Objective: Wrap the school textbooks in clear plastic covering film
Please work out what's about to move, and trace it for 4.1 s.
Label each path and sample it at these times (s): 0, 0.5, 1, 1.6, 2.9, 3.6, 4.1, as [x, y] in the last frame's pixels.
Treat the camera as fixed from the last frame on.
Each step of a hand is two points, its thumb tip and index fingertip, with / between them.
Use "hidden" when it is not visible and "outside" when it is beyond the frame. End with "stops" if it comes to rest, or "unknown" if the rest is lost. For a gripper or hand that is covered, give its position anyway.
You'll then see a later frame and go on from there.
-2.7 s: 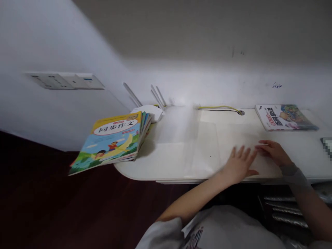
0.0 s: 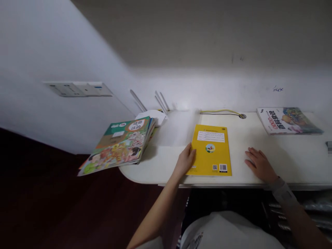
yellow composition textbook: [210, 149] [209, 150] [209, 150] [217, 146] [226, 150] stops
left hand: [196, 150]/[196, 143] [198, 159]/[191, 152] [198, 158]/[192, 150] [245, 168]/[244, 148] [262, 170]/[258, 156] stops
right hand: [247, 162]/[244, 153] [226, 177]/[223, 165] unknown

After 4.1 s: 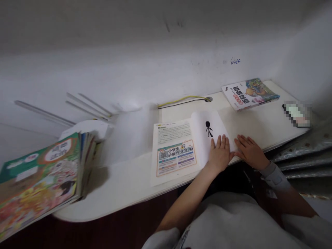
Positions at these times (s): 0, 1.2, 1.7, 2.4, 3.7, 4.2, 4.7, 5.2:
yellow composition textbook: [195, 144] [197, 144] [196, 144] [198, 143] [204, 137] [208, 137] stops
clear plastic cover sheet: [199, 144] [200, 144] [200, 145] [200, 143] [204, 139] stops
left hand: [235, 151]/[229, 138] [237, 154]/[233, 139] [222, 151]/[215, 136] [226, 153]/[220, 138] [226, 155]/[220, 135] [232, 152]/[224, 133] [214, 145]/[207, 128] [180, 150]/[168, 137]
right hand: [235, 153]/[234, 140] [235, 155]/[236, 139] [235, 156]/[236, 138] [236, 156]/[235, 140] [237, 146]/[233, 134] [237, 147]/[233, 134] [238, 146]/[234, 134] [235, 148]/[231, 137]

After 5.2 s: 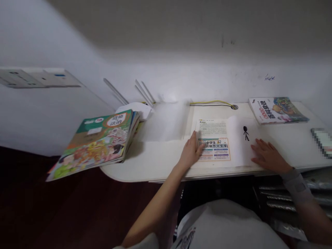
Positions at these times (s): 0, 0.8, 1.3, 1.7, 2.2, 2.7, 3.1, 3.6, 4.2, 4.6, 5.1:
left hand: [203, 145]/[195, 131] [194, 148]/[189, 136] [193, 149]/[190, 137] [195, 149]/[194, 140] [196, 147]/[195, 139] [195, 147]/[195, 141] [195, 148]/[195, 141] [196, 143]/[196, 143] [231, 135]/[236, 128] [235, 148]/[227, 135] [208, 149]/[199, 136]
right hand: [252, 158]/[250, 147] [227, 156]/[224, 144] [229, 156]/[225, 144] [233, 156]/[228, 145] [228, 137]/[226, 131] [228, 126]/[226, 120] [228, 132]/[226, 126] [235, 149]/[232, 139] [254, 138]/[243, 133] [264, 147]/[260, 141] [266, 147]/[263, 140]

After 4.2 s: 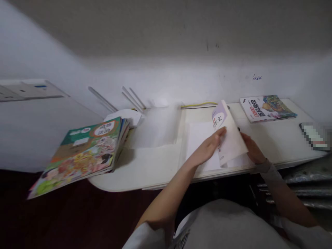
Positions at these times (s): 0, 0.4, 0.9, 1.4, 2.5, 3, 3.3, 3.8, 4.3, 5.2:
left hand: [218, 136]/[226, 128] [227, 147]/[219, 136] [201, 151]/[191, 139] [208, 151]/[201, 140] [208, 151]/[200, 139] unknown
right hand: [244, 137]/[234, 132] [256, 144]/[252, 139] [258, 144]/[255, 137] [244, 145]/[242, 133] [208, 145]/[205, 138] [209, 131]/[208, 120] [210, 127]/[210, 118] [209, 129]/[211, 122] [208, 130]/[209, 122] [216, 135]/[216, 124]

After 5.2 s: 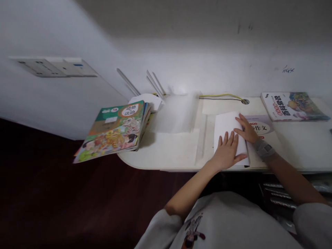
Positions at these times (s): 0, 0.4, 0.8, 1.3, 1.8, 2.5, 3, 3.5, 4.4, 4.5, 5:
left hand: [247, 156]/[238, 135] [244, 155]/[238, 137] [249, 159]/[243, 138] [246, 167]/[240, 144] [243, 159]/[234, 141] [242, 154]/[240, 137] [243, 155]/[240, 138] [243, 155]/[240, 137] [246, 156]/[238, 140] [246, 156]/[238, 140] [244, 154]/[235, 140]
right hand: [234, 129]/[234, 118] [234, 131]/[232, 120] [235, 129]/[233, 120] [232, 133]/[229, 121] [231, 134]/[227, 123] [236, 128]/[233, 119] [235, 130]/[232, 121] [236, 129]/[234, 120] [232, 133]/[229, 125] stops

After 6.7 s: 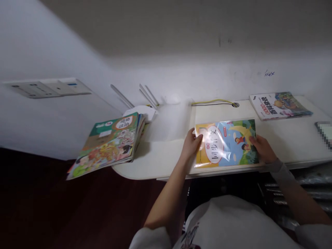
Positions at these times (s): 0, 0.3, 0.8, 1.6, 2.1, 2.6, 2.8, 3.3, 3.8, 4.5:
left hand: [202, 134]/[196, 128] [202, 124]/[202, 127] [208, 126]/[205, 121] [221, 132]/[216, 122] [227, 138]/[223, 129] [228, 139]/[224, 130] [223, 137]/[219, 128] [208, 129]/[204, 127] [205, 127]/[205, 127] [204, 129]/[202, 120]
right hand: [248, 137]/[247, 140] [244, 119]/[243, 125] [247, 123]/[249, 125] [248, 123]/[247, 122] [232, 136]/[231, 128] [233, 137]/[232, 129] [236, 135]/[234, 128] [249, 126]/[251, 125] [248, 124]/[247, 123] [249, 123]/[247, 119]

